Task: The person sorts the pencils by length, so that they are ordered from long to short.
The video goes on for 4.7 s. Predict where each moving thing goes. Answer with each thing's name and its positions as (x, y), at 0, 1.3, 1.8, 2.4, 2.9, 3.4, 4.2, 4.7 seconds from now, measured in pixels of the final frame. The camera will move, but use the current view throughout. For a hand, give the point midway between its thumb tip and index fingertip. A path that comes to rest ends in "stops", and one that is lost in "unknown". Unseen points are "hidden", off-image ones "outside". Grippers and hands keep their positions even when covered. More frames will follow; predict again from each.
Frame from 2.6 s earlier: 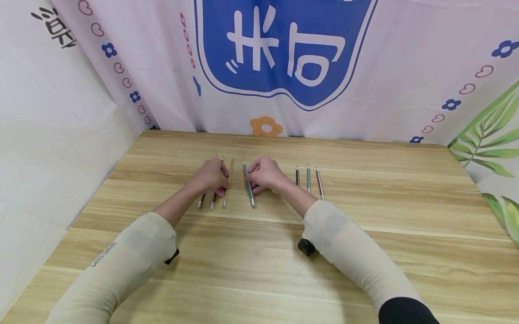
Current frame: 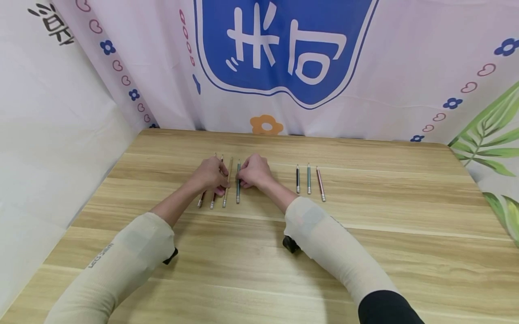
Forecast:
left hand: (222, 181) (223, 180) (223, 178) (230, 176) (240, 175) (248, 175) (265, 174) (281, 173)
right hand: (232, 176) (231, 176) (234, 178) (244, 175) (255, 176) (265, 174) (285, 170) (303, 166)

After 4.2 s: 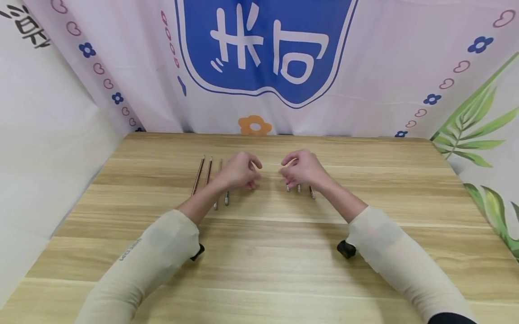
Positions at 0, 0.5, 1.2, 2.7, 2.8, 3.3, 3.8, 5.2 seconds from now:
short red pencil: (312, 192) (312, 192) (312, 192) (310, 183) stops
left hand: (254, 174) (270, 173) (292, 176) (303, 178) (303, 178) (308, 179) (308, 180) (307, 175)
right hand: (274, 170) (292, 165) (307, 164) (313, 170) stops

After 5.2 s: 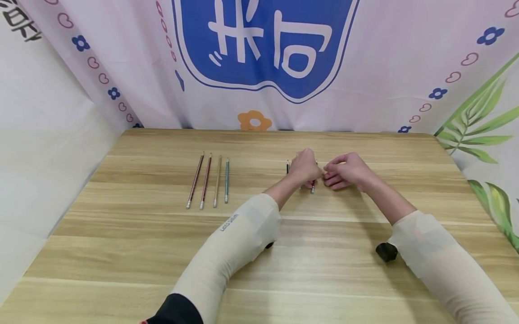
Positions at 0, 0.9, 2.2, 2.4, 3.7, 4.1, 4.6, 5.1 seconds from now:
short red pencil: (315, 180) (313, 174) (306, 167) (303, 168) (278, 167) (267, 167) (258, 167) (249, 169)
left hand: (308, 172) (310, 171) (299, 167) (297, 167) (273, 166) (261, 166) (252, 165) (245, 167)
right hand: (317, 168) (316, 167) (309, 165) (306, 165) (295, 166) (293, 167) stops

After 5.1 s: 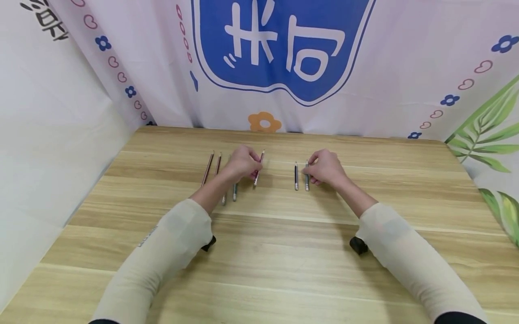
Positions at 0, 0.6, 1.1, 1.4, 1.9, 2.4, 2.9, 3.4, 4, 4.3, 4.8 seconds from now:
short red pencil: (259, 168) (256, 170) (254, 170) (252, 171) (250, 173) (249, 175) (249, 178) (249, 179) stops
short light blue pencil: (307, 176) (309, 177) (310, 176) (309, 175) (301, 173) (295, 173) (291, 173) (287, 175) (279, 175) (278, 176) (274, 175)
left hand: (254, 166) (250, 168) (249, 168) (247, 168) (244, 171) (242, 173) (244, 172) (245, 176) (242, 176) stops
right hand: (298, 169) (301, 168) (301, 170) (300, 168) (291, 164) (284, 164) (280, 165) (276, 167) (270, 168) (269, 168) (266, 167)

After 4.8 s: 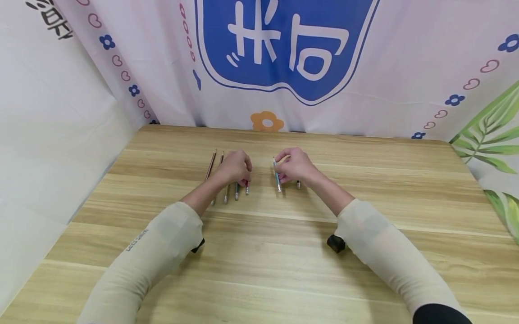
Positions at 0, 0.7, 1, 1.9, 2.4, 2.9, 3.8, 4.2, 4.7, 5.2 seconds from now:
short light blue pencil: (277, 175) (272, 176) (267, 177) (259, 178) stops
right hand: (268, 167) (263, 168) (259, 169) (252, 170) stops

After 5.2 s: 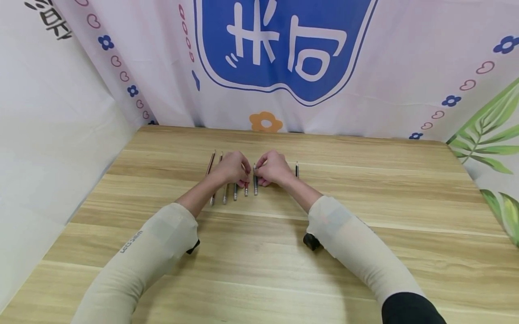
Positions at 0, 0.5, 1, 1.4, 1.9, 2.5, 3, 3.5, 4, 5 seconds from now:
left hand: (242, 177) (242, 177) (243, 173) (249, 171) (254, 170) (264, 170) (275, 171) (282, 171) (288, 171) (293, 171)
right hand: (248, 172) (251, 171) (260, 169) (269, 167) (278, 165) (289, 167) (291, 168) (294, 168) (297, 167) (299, 166)

